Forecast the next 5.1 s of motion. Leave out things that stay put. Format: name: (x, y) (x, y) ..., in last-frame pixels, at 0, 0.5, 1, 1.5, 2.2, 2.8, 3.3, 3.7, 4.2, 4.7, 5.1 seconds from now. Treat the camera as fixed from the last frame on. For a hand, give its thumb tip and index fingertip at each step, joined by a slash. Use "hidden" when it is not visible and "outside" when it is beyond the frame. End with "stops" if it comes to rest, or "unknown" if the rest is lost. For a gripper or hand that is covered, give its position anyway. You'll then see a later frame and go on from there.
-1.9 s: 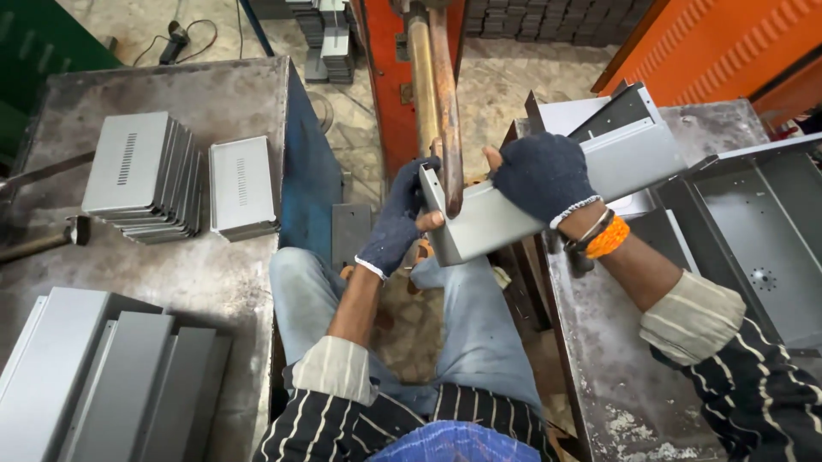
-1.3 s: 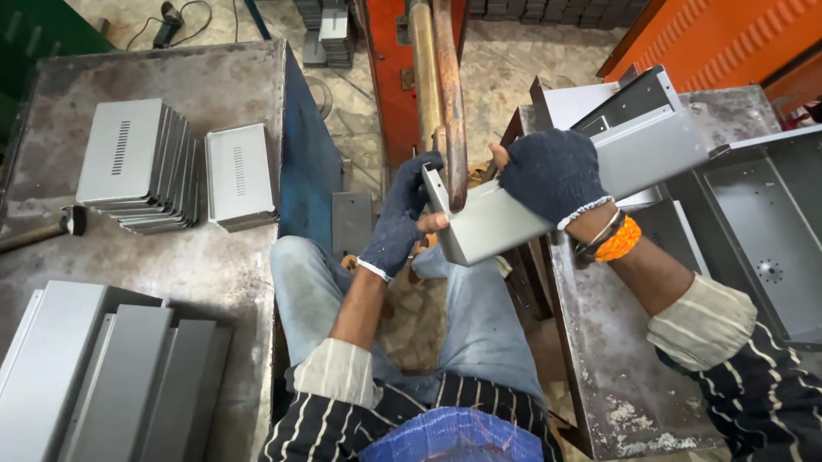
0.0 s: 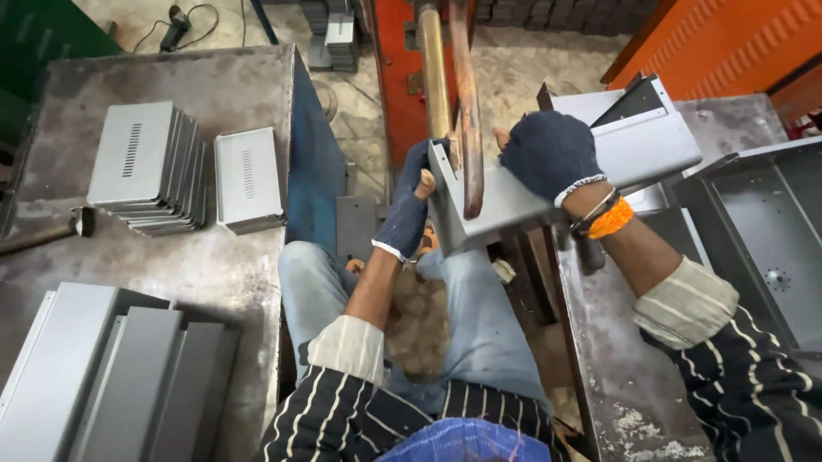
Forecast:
gray metal enclosure with vented ends: (565, 169) (564, 178) (453, 282) (426, 276) (362, 157) (358, 159) (359, 164) (357, 166) (366, 145) (371, 149) (370, 150)
left hand: (432, 179)/(444, 147) (407, 184)/(440, 171) (393, 235)/(418, 214) (404, 212)/(383, 252) (422, 141)/(401, 151) (422, 141)/(403, 147) (425, 150)/(407, 156) (425, 156)/(410, 156) (431, 129)/(415, 129) (438, 140)/(424, 139) (435, 142)/(419, 140)
right hand: (496, 133)/(522, 153) (495, 152)/(522, 173) (526, 212)/(550, 256) (556, 241)/(568, 210) (464, 221)/(482, 164) (468, 223)/(484, 173) (471, 222)/(484, 171) (474, 231)/(483, 174) (497, 166)/(492, 146) (495, 179)/(493, 157) (485, 195)/(487, 171)

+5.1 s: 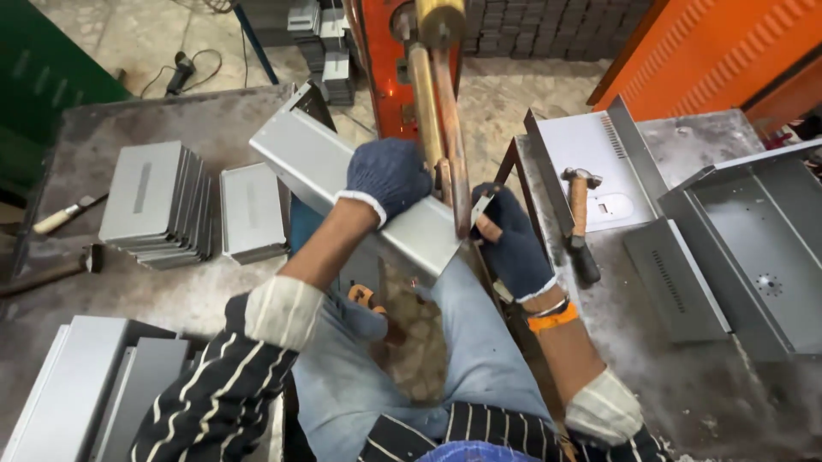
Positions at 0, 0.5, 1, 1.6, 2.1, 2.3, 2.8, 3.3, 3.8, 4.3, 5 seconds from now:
gray metal enclosure with vented ends: (362, 182) (364, 239) (514, 356) outside (752, 295) stops
flat file with black handle: (569, 228) (569, 228) (569, 228) (569, 228) (580, 222) (587, 233) (592, 209) (449, 241) (459, 276) (465, 275) (457, 234)
left hand: (426, 170)/(411, 168) (426, 217)/(411, 219) (572, 304)/(527, 341) (662, 355)/(665, 342) (570, 312)/(556, 339) (552, 311)/(549, 337) (467, 283)/(479, 289) (428, 166)/(451, 151) (438, 187)/(455, 181) (444, 188)/(462, 179) (430, 136)/(448, 130)
right hand: (475, 218)/(477, 196) (477, 276)/(495, 216) (630, 264)/(592, 282) outside (572, 244)/(614, 236) (609, 243)/(621, 247) (606, 240)/(606, 249) (490, 367)/(497, 336) (469, 336)/(452, 348) (481, 326)/(468, 345) (469, 272)/(454, 292)

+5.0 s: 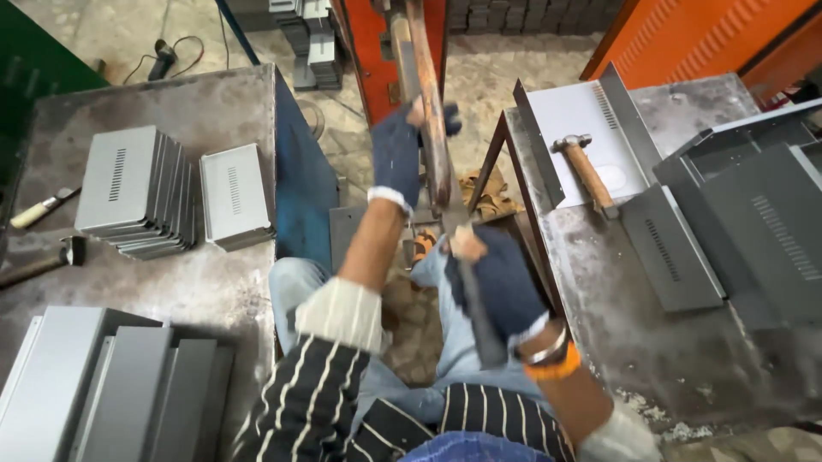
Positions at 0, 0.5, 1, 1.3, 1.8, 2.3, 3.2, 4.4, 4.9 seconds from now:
flat file with black handle: (450, 205) (510, 222) (473, 202) (406, 213) (449, 157) (440, 223) (449, 264) (491, 187) (570, 195)
left hand: (418, 101)/(436, 96) (401, 183)/(426, 191) (392, 189)/(407, 204) (327, 237)/(342, 238) (403, 249)/(431, 248) (373, 220)/(376, 202) (428, 168)/(456, 169) (411, 103)/(421, 113) (476, 262)/(489, 273)
right hand: (463, 238)/(448, 259) (587, 262)/(563, 221) (577, 220)/(542, 194) (496, 188)/(470, 181) (479, 83)/(460, 87) (532, 277)/(512, 234) (465, 306)/(447, 324) (496, 228)/(476, 239) (572, 232)/(574, 241)

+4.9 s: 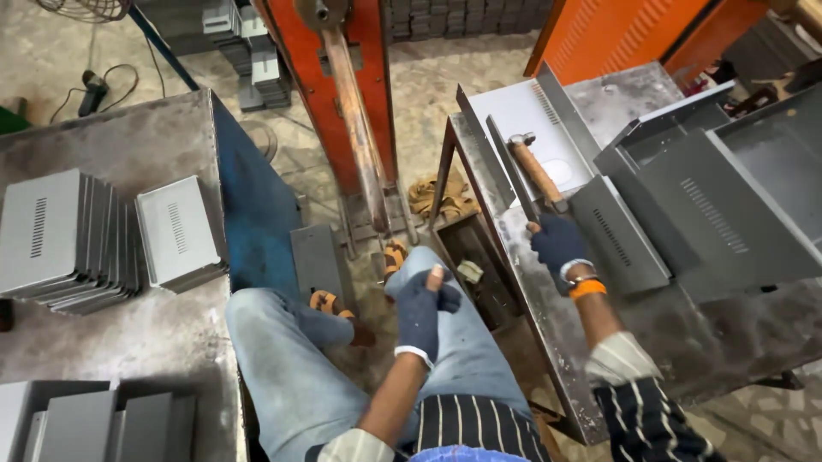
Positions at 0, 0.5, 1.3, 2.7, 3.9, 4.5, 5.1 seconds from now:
flat file with black handle: (520, 193) (508, 190) (481, 246) stops
bent gray metal chassis with holes: (15, 417) (15, 417) outside outside (319, 261) (346, 156) (318, 202)
small gray vented end panel: (177, 230) (177, 230) (177, 230) (177, 230) (177, 230) (198, 213) (286, 229)
left hand: (435, 269)/(449, 278) (379, 258)/(392, 258) (70, 414)/outside (199, 269)/(163, 184) (378, 259)/(394, 262) (245, 226)/(236, 224) (305, 264)/(330, 258)
right hand: (527, 227)/(531, 235) (501, 229)/(508, 219) (307, 348)/(303, 339) (246, 284)/(245, 214) (435, 252)/(430, 233) (434, 247)/(431, 233) (423, 248)/(423, 226)

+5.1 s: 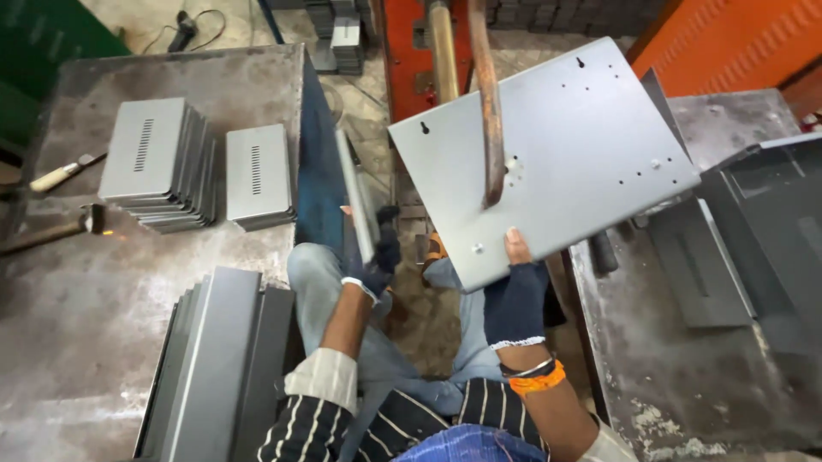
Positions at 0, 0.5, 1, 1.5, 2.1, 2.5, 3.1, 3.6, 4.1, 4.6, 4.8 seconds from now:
bent gray metal chassis with holes: (542, 160) (546, 165) (536, 151) (552, 116) (561, 102) (554, 109) (535, 153) (546, 124) (550, 124) (548, 123) (548, 114)
small gray vented end panel: (357, 195) (423, 223) (425, 209) (446, 165) (456, 142) (448, 151) (498, 247) (524, 220) (524, 220) (537, 223) (551, 219)
left hand: (369, 232)/(391, 231) (403, 222)/(435, 231) (423, 220)/(431, 205) (488, 245)/(429, 163) (488, 225)/(437, 144) (489, 230)/(430, 144) (416, 196)/(432, 159) (443, 189)/(460, 166) (436, 187)/(457, 168) (440, 194)/(457, 170) (486, 216)/(473, 176)
right hand: (514, 236)/(513, 215) (518, 251)/(511, 233) (514, 241)/(508, 228) (529, 193)/(515, 184) (534, 178)/(517, 171) (524, 182)/(520, 174) (599, 205)/(576, 192) (618, 184)/(599, 166) (622, 185)/(607, 180) (625, 176)/(598, 162) (632, 155)/(599, 149)

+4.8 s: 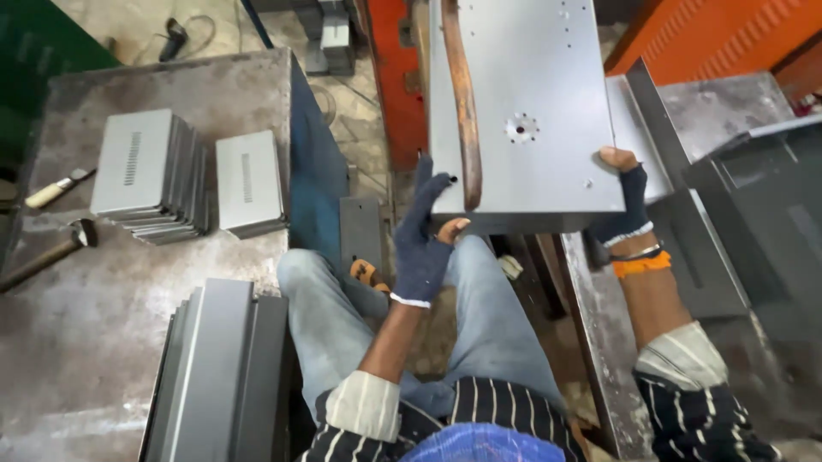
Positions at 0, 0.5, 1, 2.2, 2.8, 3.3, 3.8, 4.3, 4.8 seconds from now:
ball-peen hammer with wooden handle: (616, 187) (616, 187) (616, 187) (616, 187) (616, 187) (616, 187) (616, 187) (616, 187) (611, 160)
bent gray metal chassis with holes: (520, 115) (520, 121) (486, 118) (419, 121) (526, 118) (531, 115) (472, 216) (541, 173) (488, 181)
small gray vented end panel: (520, 223) (531, 227) (487, 228) (406, 226) (534, 221) (532, 220) (486, 251) (430, 216) (442, 250)
left hand: (464, 221)/(448, 182) (458, 224)/(448, 190) (414, 227)/(393, 186) (333, 209)/(328, 200) (469, 232)/(430, 177) (472, 226)/(421, 189) (426, 185)/(371, 164) (437, 215)/(408, 172) (443, 230)/(394, 213)
right hand: (607, 151)/(576, 147) (608, 147)/(576, 144) (571, 167)/(559, 151) (487, 179)/(470, 171) (611, 148)/(579, 141) (612, 152)/(580, 147) (529, 164)/(551, 127) (484, 145)/(507, 158) (605, 157)/(623, 160)

